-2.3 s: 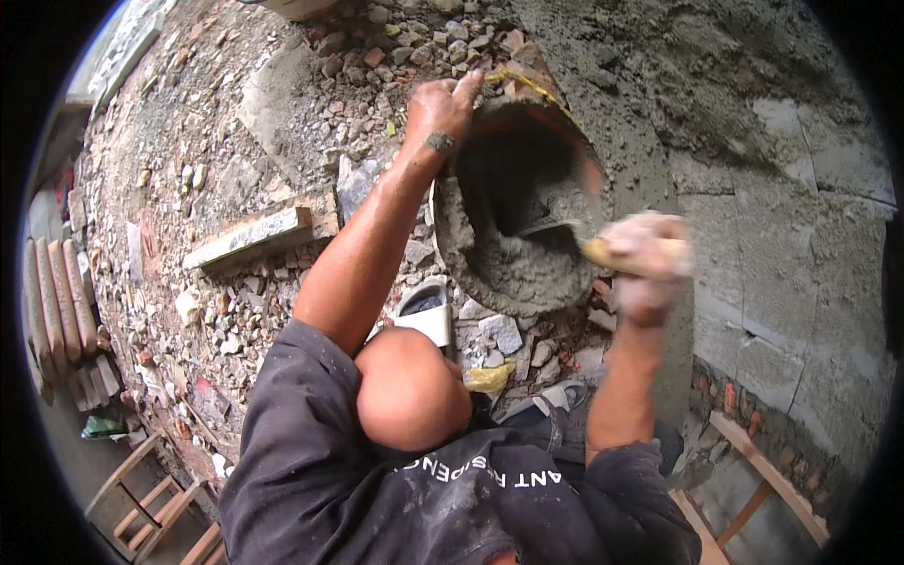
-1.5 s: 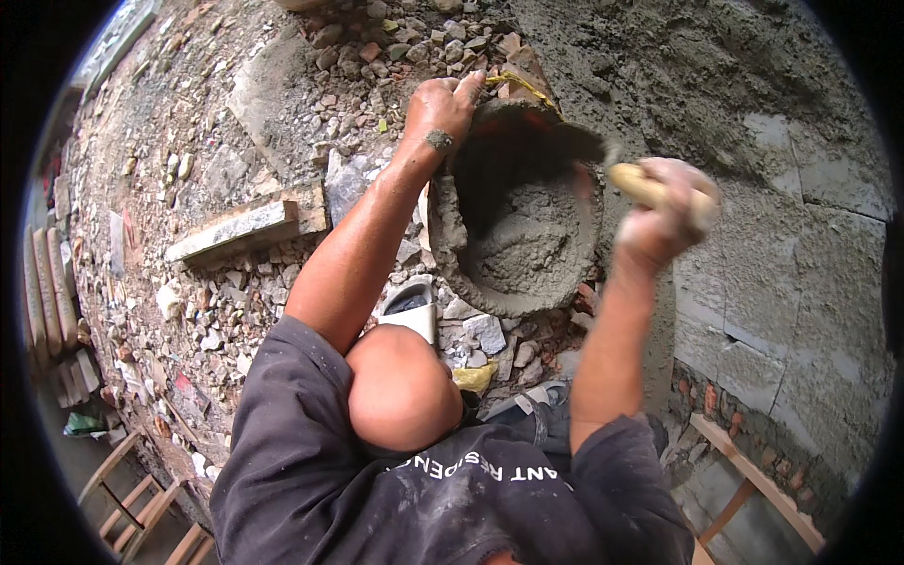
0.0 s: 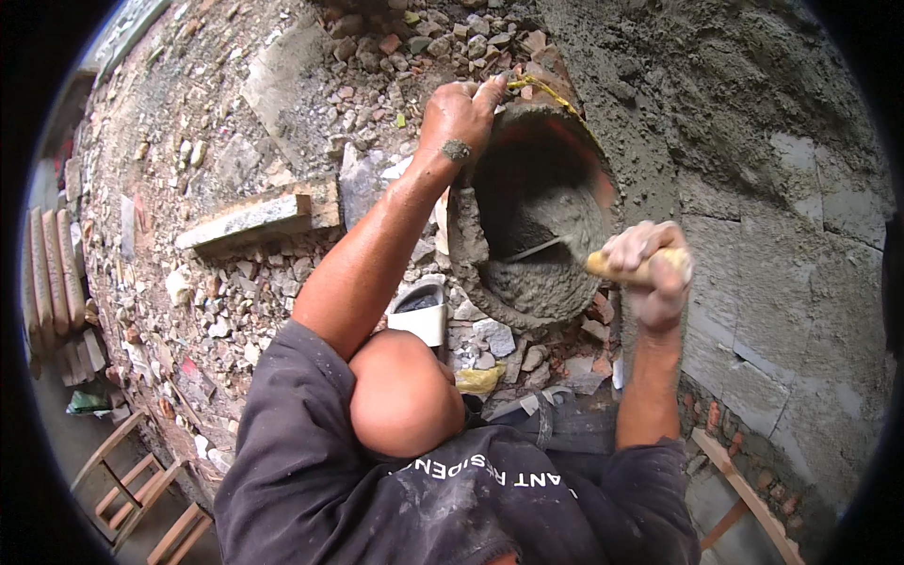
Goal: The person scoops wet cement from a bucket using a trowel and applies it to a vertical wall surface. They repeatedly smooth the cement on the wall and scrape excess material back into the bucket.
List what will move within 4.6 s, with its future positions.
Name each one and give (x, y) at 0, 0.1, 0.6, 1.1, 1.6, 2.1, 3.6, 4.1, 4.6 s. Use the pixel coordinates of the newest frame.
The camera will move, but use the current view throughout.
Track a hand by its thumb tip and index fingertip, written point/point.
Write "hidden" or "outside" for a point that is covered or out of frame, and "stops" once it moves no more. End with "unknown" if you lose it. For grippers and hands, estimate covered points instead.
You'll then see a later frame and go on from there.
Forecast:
steel trowel with wooden handle: (568, 246) (570, 234) (625, 166) (503, 271) (570, 267) (500, 243) (600, 263) (531, 298) (590, 226)
left hand: (501, 79)/(485, 109) (495, 77)/(479, 106) (500, 103)/(481, 126) (503, 115)/(486, 138) (505, 110)/(485, 136) (498, 113)/(478, 134) (503, 110)/(483, 130) (502, 109)/(484, 126) (494, 110)/(482, 127)
right hand: (652, 259)/(647, 261) (646, 248)/(643, 239) (681, 221)/(688, 206) (493, 319)/(498, 321) (585, 312)/(602, 292) (497, 291)/(494, 293) (660, 347)/(660, 307) (534, 342)/(537, 342) (623, 293)/(625, 273)

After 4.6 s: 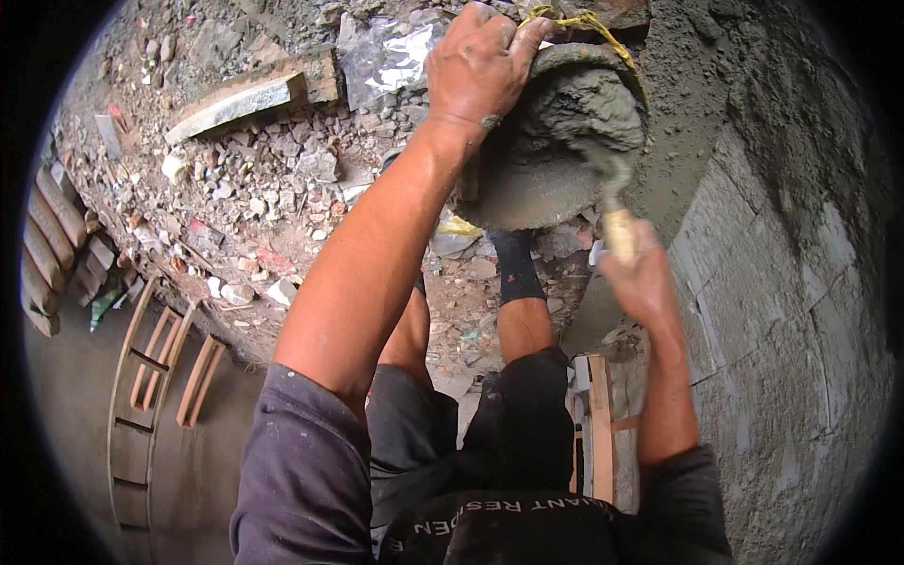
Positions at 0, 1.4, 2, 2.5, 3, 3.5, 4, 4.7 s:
steel trowel with wooden handle: (605, 169) (514, 189) (600, 203) (561, 219) (606, 191) (561, 166) (568, 248) (689, 242)
left hand: (537, 31)/(517, 42) (535, 43)/(510, 48) (534, 25)/(508, 38) (550, 41)/(512, 32) (467, 283)/(462, 279) (538, 316)/(523, 296) (554, 383)/(551, 360) (583, 400)/(595, 393)
right hand: (606, 252)/(618, 227) (504, 245)/(509, 228) (612, 298)/(628, 264) (554, 316)/(576, 291) (614, 258)/(633, 254) (574, 231)/(589, 216) (597, 314)/(616, 289) (691, 298)/(712, 288)

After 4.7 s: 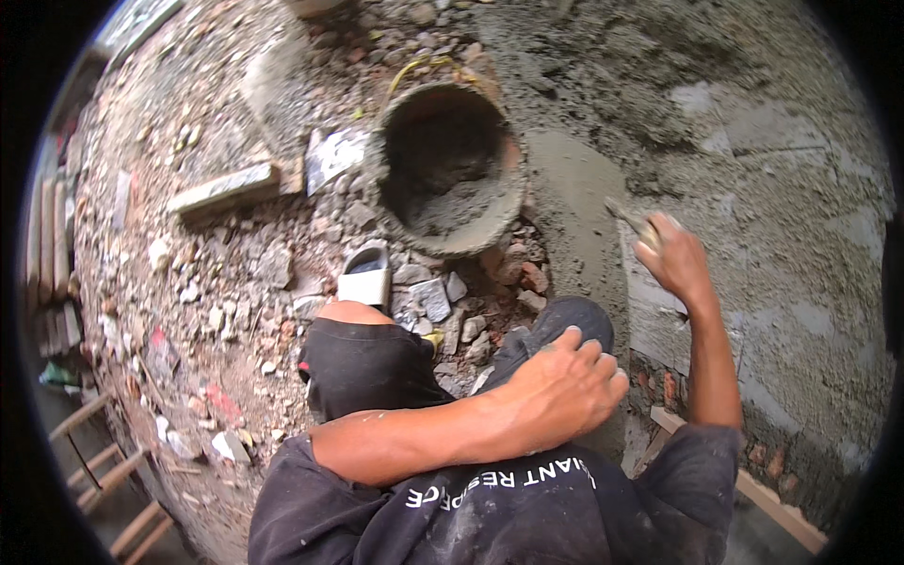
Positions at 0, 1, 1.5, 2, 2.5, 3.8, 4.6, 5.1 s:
steel trowel with wooden handle: (596, 195) (469, 228) (715, 205) (443, 208) (464, 224) (460, 212) (601, 185) (442, 212)
left hand: (595, 402)/(604, 380) (571, 441)/(584, 402) (571, 453)/(582, 412) (578, 488)/(592, 451) (578, 464)/(592, 424) (571, 468)/(583, 429) (579, 453)/(597, 415) (568, 476)/(587, 440)
right hand: (640, 244)/(650, 222) (533, 277)/(539, 255) (735, 268)/(744, 249) (481, 230)/(490, 220) (518, 273)/(526, 258) (509, 256)/(521, 242) (653, 235)/(664, 217) (483, 247)/(490, 234)

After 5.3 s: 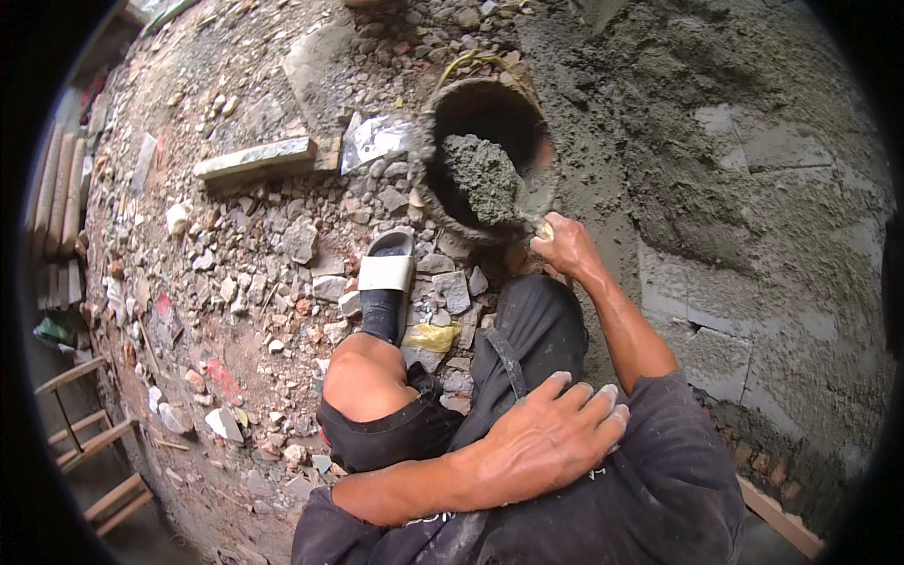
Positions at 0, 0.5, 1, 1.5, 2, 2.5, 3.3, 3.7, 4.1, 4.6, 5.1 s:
steel trowel with wooden handle: (503, 198) (688, 146) (548, 134) (485, 204) (628, 202) (666, 155) (512, 186) (563, 292) (718, 299) (482, 191) (509, 201)
left hand: (598, 447)/(615, 410) (611, 415)/(628, 381) (612, 436)/(627, 400) (602, 446)/(619, 415) (613, 428)/(626, 392) (605, 434)/(620, 397) (600, 456)/(622, 425) (590, 438)/(606, 401) (599, 429)/(617, 392) (585, 454)/(607, 419) (590, 455)/(617, 422)
right hand: (536, 240)/(545, 228) (713, 202)/(706, 193) (610, 169)/(613, 155) (523, 241)/(531, 228) (669, 273)/(666, 261) (703, 222)/(714, 204) (544, 234)/(557, 225) (606, 342)/(604, 331) (728, 358)/(735, 348) (511, 205)/(515, 199) (551, 257)/(561, 243)

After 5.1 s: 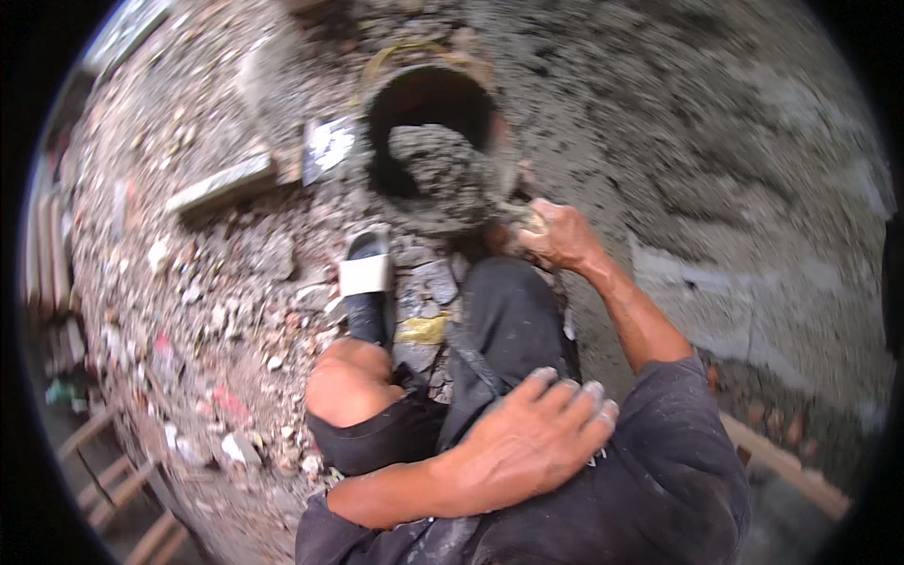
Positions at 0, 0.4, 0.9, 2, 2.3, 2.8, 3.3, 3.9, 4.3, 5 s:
steel trowel with wooden handle: (469, 184) (665, 278) (695, 258) (591, 201) (589, 207) (569, 224) (578, 237) (469, 139) (501, 159) (457, 178)
left hand: (582, 442)/(607, 405) (579, 415)/(570, 393) (325, 365)/(342, 370) (320, 402)/(381, 249) (159, 397)/(331, 316) (314, 465)/(440, 418) (456, 527)/(487, 473) (382, 82)/(363, 100) (385, 88)/(379, 104) (360, 89)/(363, 108)
right hand: (521, 234)/(531, 217) (693, 335)/(688, 324) (698, 284)/(697, 284) (601, 231)/(603, 234) (595, 246)/(594, 248) (584, 260)/(587, 264) (580, 265)/(583, 266) (490, 172)/(490, 165) (526, 192)/(533, 186) (494, 230)/(507, 221)

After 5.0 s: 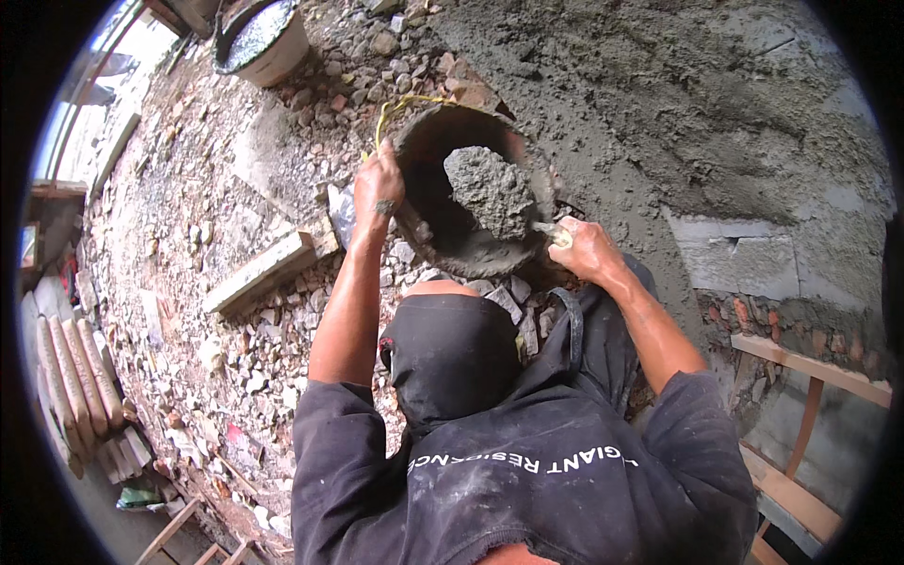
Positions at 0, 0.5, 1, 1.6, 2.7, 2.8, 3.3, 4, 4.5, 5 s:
steel trowel with wooden handle: (508, 206) (582, 75) (694, 153) (512, 240) (717, 188) (610, 170) (526, 218) (765, 175) (516, 228) (575, 122)
cement bucket with yellow handle: (470, 189) (456, 196) (489, 183) (508, 193) (490, 183) (505, 186) (492, 189) (476, 189) (499, 187) (476, 194)
left hand: (389, 142)/(395, 159) (369, 160)/(376, 185) (415, 128)/(414, 149) (451, 134)/(443, 151) (424, 121)/(419, 140) (448, 121)/(440, 137) (423, 128)/(422, 150) (401, 134)/(404, 153) (442, 128)/(437, 150) (393, 145)/(399, 161)
right hand: (558, 248)/(566, 235) (673, 147)/(662, 127) (735, 207)/(740, 187) (544, 264)/(544, 251) (753, 246)/(754, 223) (664, 211)/(662, 190) (563, 257)/(567, 246) (768, 200)/(770, 191) (545, 243)/(549, 234) (612, 161)/(610, 156)

